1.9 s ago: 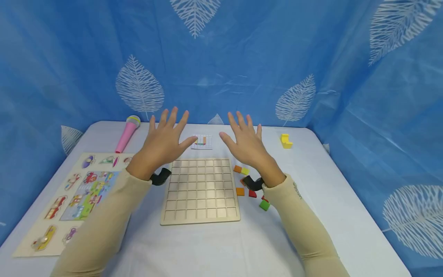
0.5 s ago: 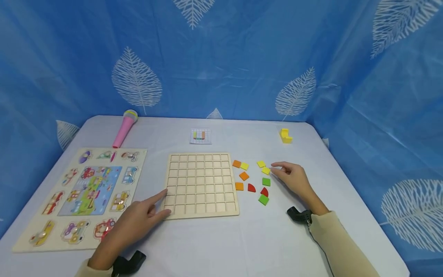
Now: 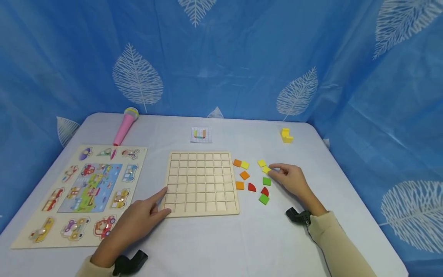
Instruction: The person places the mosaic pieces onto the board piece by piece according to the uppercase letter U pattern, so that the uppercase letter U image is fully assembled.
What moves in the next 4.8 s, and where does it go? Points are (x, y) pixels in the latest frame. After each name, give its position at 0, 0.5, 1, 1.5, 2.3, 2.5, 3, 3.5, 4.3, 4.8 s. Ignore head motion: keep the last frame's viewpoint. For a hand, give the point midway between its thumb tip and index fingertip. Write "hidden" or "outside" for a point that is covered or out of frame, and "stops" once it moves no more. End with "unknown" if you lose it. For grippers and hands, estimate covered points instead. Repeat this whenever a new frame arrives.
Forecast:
yellow square mosaic tile: (266, 170) (266, 169) (266, 170) (266, 169) (266, 167) (264, 166) (253, 161) (230, 160) (203, 155) (193, 152)
right hand: (270, 170) (270, 172) (270, 172) (271, 172) (270, 169) (268, 169) (256, 165) (233, 162) (205, 157) (196, 154)

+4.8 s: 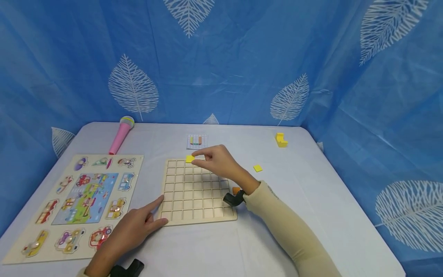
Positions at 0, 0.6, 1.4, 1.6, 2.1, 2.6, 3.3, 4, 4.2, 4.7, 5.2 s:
yellow square mosaic tile: (190, 158) (179, 160) (179, 163) (178, 166) (179, 168) stops
right hand: (192, 160) (181, 161) (180, 164) (180, 167) (180, 169) (181, 171) (181, 171) (182, 166) (184, 159) (213, 145) (245, 154)

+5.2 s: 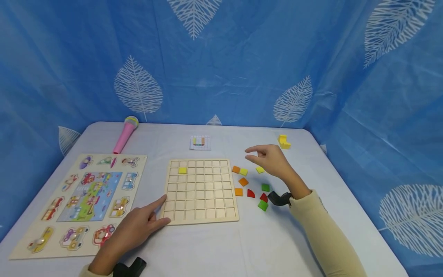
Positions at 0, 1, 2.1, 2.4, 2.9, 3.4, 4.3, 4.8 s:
yellow square mosaic tile: (260, 169) (260, 169) (259, 169) (259, 169) (260, 168) (259, 167) (248, 162) (234, 165)
right hand: (247, 155) (263, 170) (263, 171) (263, 170) (263, 170) (263, 169) (251, 165) (237, 167)

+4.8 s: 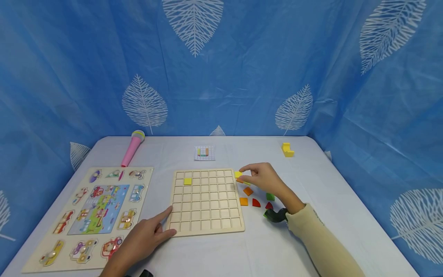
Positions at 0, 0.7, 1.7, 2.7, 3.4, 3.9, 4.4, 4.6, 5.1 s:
yellow square mosaic tile: (238, 175) (214, 182) (190, 187) stops
right hand: (240, 177) (215, 185) (191, 190) (188, 189) (188, 189) (202, 172) (245, 176) (248, 179) (252, 181)

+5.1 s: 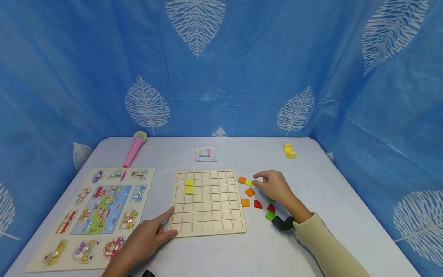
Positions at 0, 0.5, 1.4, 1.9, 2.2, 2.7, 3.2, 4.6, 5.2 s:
yellow square mosaic tile: (249, 182) (249, 182) (250, 182) (250, 181) (250, 182) (248, 180) (244, 180) (222, 185) (209, 191)
right hand: (254, 181) (253, 183) (253, 184) (253, 184) (253, 184) (251, 183) (247, 183) (224, 187) (211, 193)

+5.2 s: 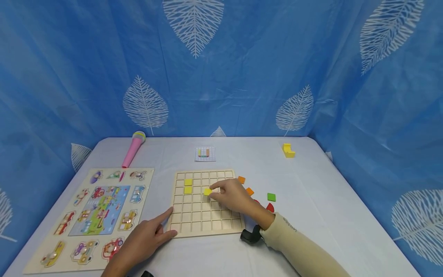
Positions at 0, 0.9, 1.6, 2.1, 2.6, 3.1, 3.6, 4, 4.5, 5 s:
yellow square mosaic tile: (208, 192) (194, 190) (186, 193) (186, 198) stops
right hand: (210, 193) (196, 193) (188, 195) (188, 200) (189, 200) (189, 199) (188, 200) (189, 200) (203, 198) (238, 192)

